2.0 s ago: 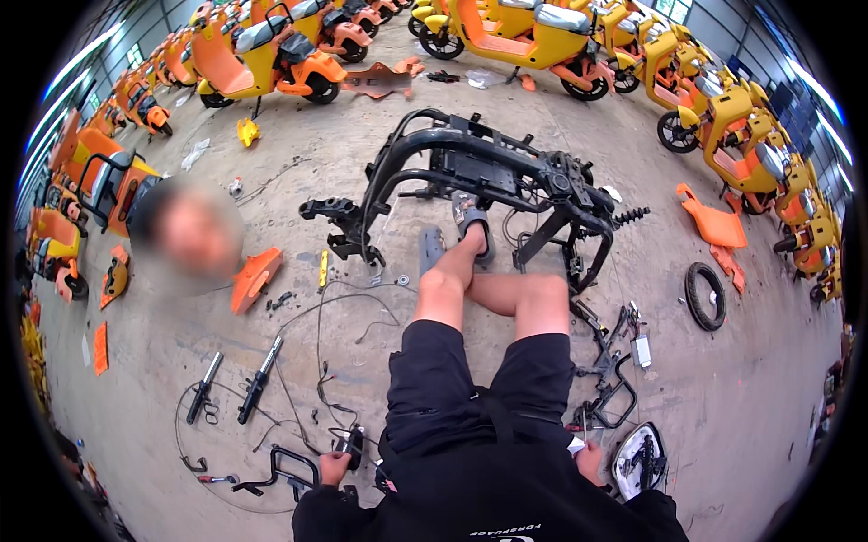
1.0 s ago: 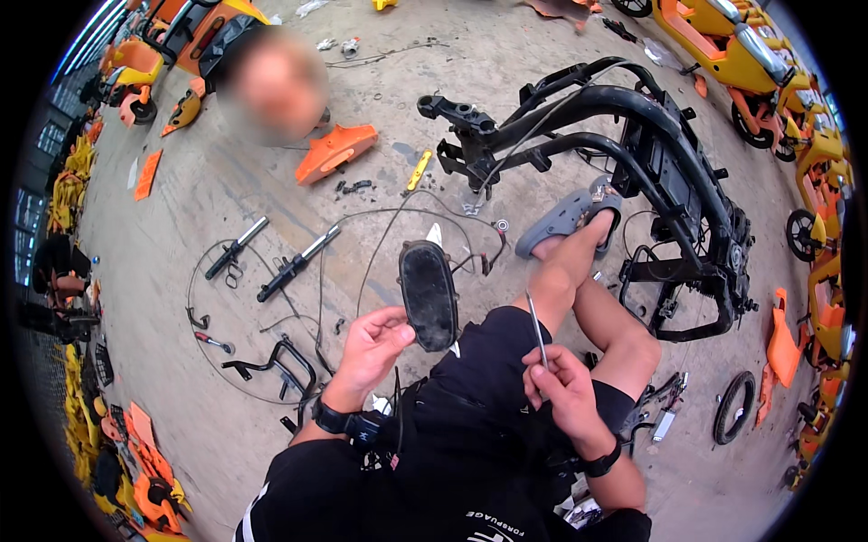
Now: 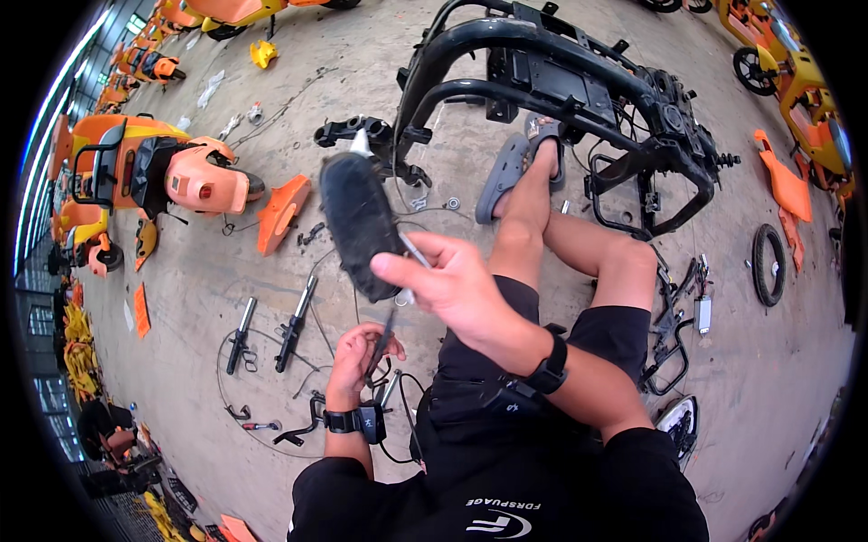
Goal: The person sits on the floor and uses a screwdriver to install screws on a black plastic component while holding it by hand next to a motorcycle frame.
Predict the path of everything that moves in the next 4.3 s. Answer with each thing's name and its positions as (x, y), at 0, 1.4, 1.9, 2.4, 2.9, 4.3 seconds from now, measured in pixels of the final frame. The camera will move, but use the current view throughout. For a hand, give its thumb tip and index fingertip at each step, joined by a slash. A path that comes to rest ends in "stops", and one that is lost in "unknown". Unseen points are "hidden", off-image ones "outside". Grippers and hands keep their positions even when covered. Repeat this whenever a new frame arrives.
black oval plastic component with cables: (361, 225) (748, 333) (639, 237) (575, 245) (566, 258) (541, 251)
red-handled screwdriver: (427, 266) hidden hidden (613, 276) (626, 273) (612, 269)
left hand: (358, 338)/(389, 331) (574, 308)/(584, 293) (524, 285)/(526, 252) (544, 239)/(565, 225) (533, 248)/(565, 232) (522, 259)/(536, 237)
right hand: (379, 261)/(373, 262) (750, 369)/(731, 363) (655, 272)/(637, 265) (586, 278)/(578, 275) (631, 250)/(617, 248) (663, 250)/(638, 264)

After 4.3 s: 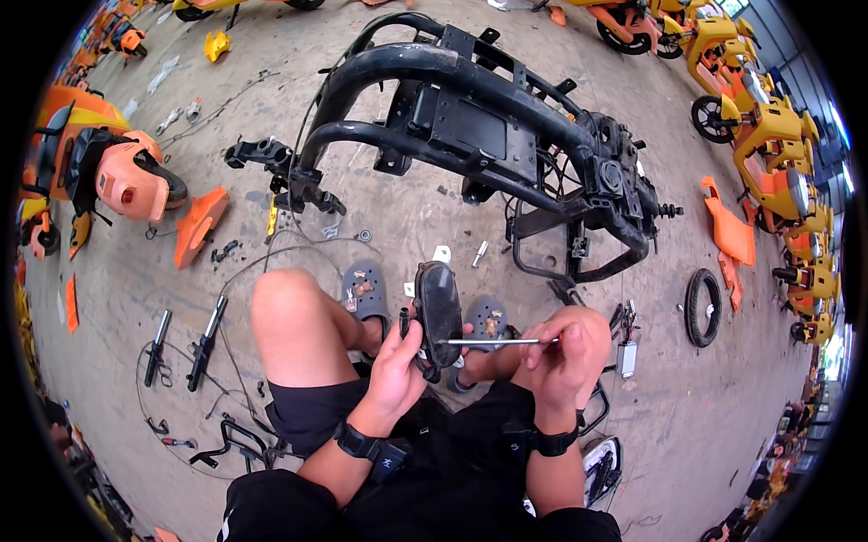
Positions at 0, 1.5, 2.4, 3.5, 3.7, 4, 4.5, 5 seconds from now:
black oval plastic component with cables: (438, 313) (416, 307) (413, 305) (412, 304) (418, 305) (418, 307) (424, 308) (425, 308)
red-handled screwdriver: (515, 341) (488, 339) (486, 333) stops
left hand: (415, 321)/(435, 296) (405, 320)/(403, 292) (403, 316)/(399, 289) (404, 316)/(401, 290) (404, 315)/(400, 292) (407, 317)/(404, 290) stops
right hand: (577, 326)/(546, 338) (518, 325)/(506, 301) (519, 317)/(521, 285) (513, 317)/(515, 283) (514, 322)/(515, 292) (509, 326)/(514, 285) (514, 321)/(521, 284) (518, 320)/(520, 285)

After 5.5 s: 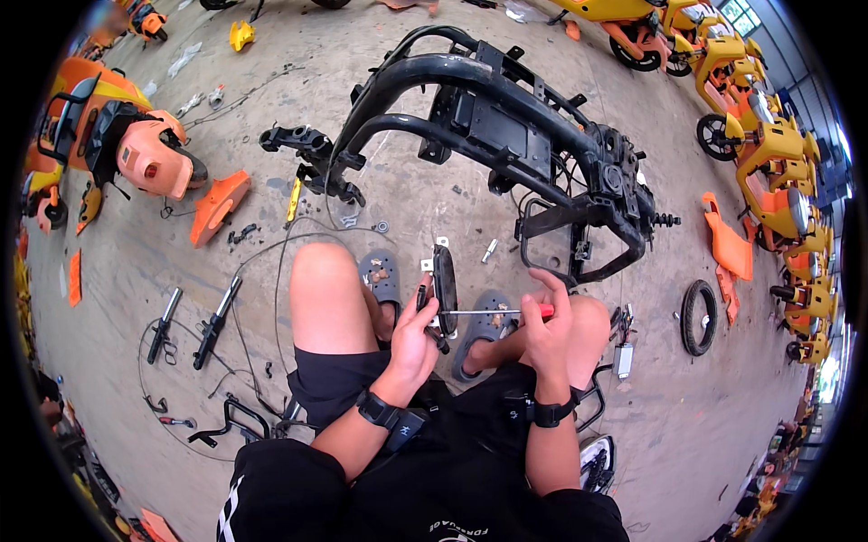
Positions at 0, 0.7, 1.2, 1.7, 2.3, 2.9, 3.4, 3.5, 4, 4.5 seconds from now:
left hand: (431, 298)/(430, 276) (431, 298)/(427, 271) (436, 301)/(433, 275) (437, 301)/(433, 274) (443, 304)/(436, 275) (432, 296)/(426, 272) (432, 298)/(425, 273) (432, 298)/(425, 274) (428, 298)/(417, 273) (424, 298)/(412, 273)
right hand: (524, 300)/(529, 273) (531, 289)/(528, 274) (542, 287)/(533, 276) (545, 287)/(535, 278) (542, 289)/(532, 279) (536, 298)/(526, 288) (536, 298)/(526, 278) (534, 300)/(528, 277) (525, 300)/(525, 281) (524, 295)/(515, 282)

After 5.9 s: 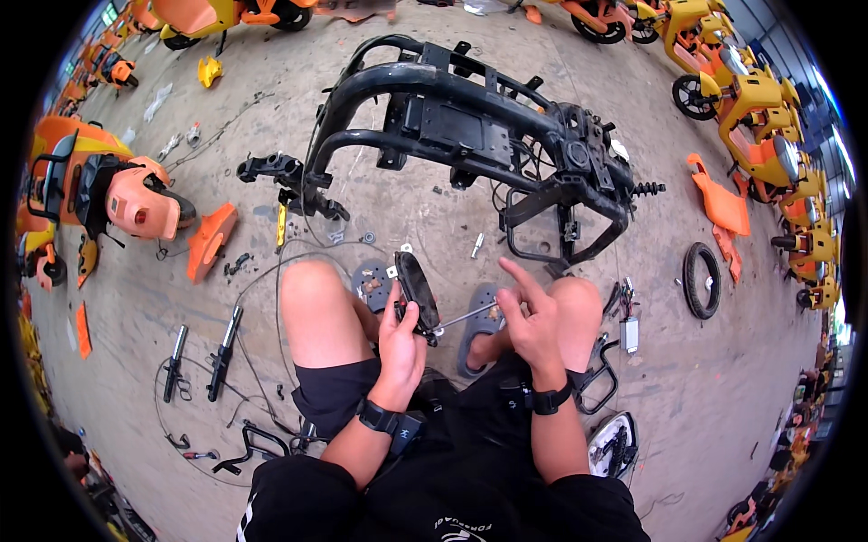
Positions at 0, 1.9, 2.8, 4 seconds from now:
right hand: (502, 292)/(498, 276) (502, 294)/(501, 266) (506, 297)/(502, 269) (503, 303)/(505, 259)

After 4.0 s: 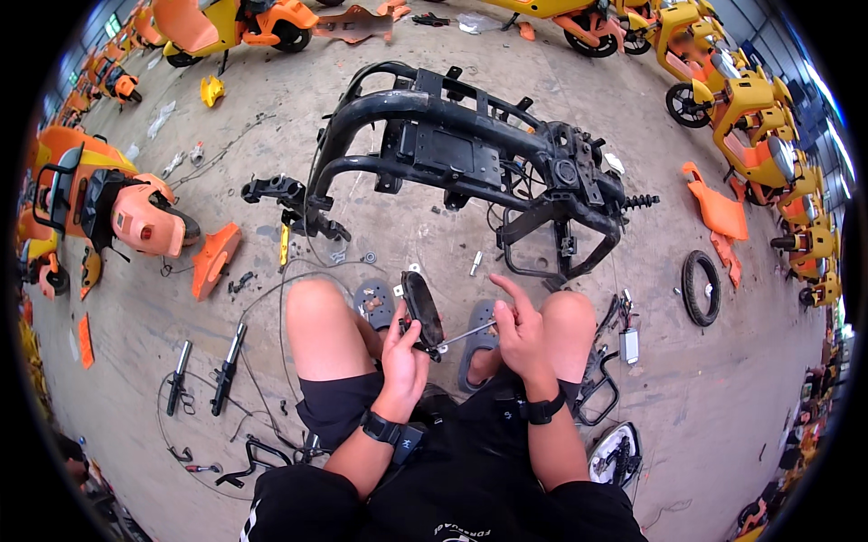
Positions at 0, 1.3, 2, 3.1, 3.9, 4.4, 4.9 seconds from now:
black oval plastic component with cables: (422, 308) (424, 308) (432, 308) stops
left hand: (416, 321)/(408, 297) (414, 321)/(412, 296) (416, 320)/(415, 295) (433, 327)/(428, 301) stops
right hand: (498, 317)/(499, 275) (494, 320)/(496, 283) (468, 325)/(464, 311) (448, 337)/(448, 326) stops

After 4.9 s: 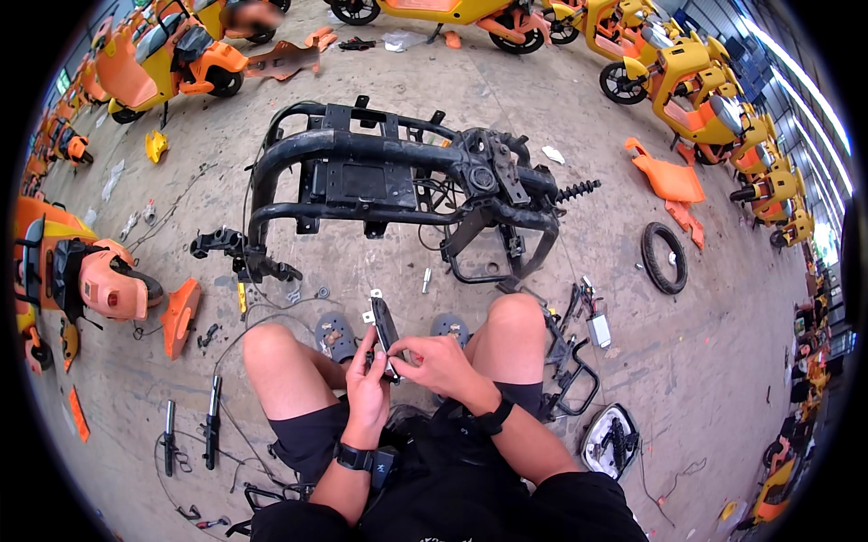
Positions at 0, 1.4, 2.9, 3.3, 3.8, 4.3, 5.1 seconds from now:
black oval plastic component with cables: (384, 335) (376, 327) (358, 331) (361, 336) (351, 340) (367, 343) (364, 342)
red-handled screwdriver: hidden (431, 357) (445, 336) (442, 339) hidden hidden hidden
left hand: (382, 354)/(375, 329) (367, 343)/(363, 320) (346, 347)/(339, 324) (345, 350)/(348, 327) (338, 350)/(344, 329) (343, 338)/(360, 330) (337, 340)/(355, 331)
right hand: (396, 363)/(396, 352) (406, 362)/(402, 352) (417, 330)/(415, 323) (412, 333)/(413, 324) (398, 335)/(398, 325) (389, 338)/(391, 329) (382, 339)/(386, 331)

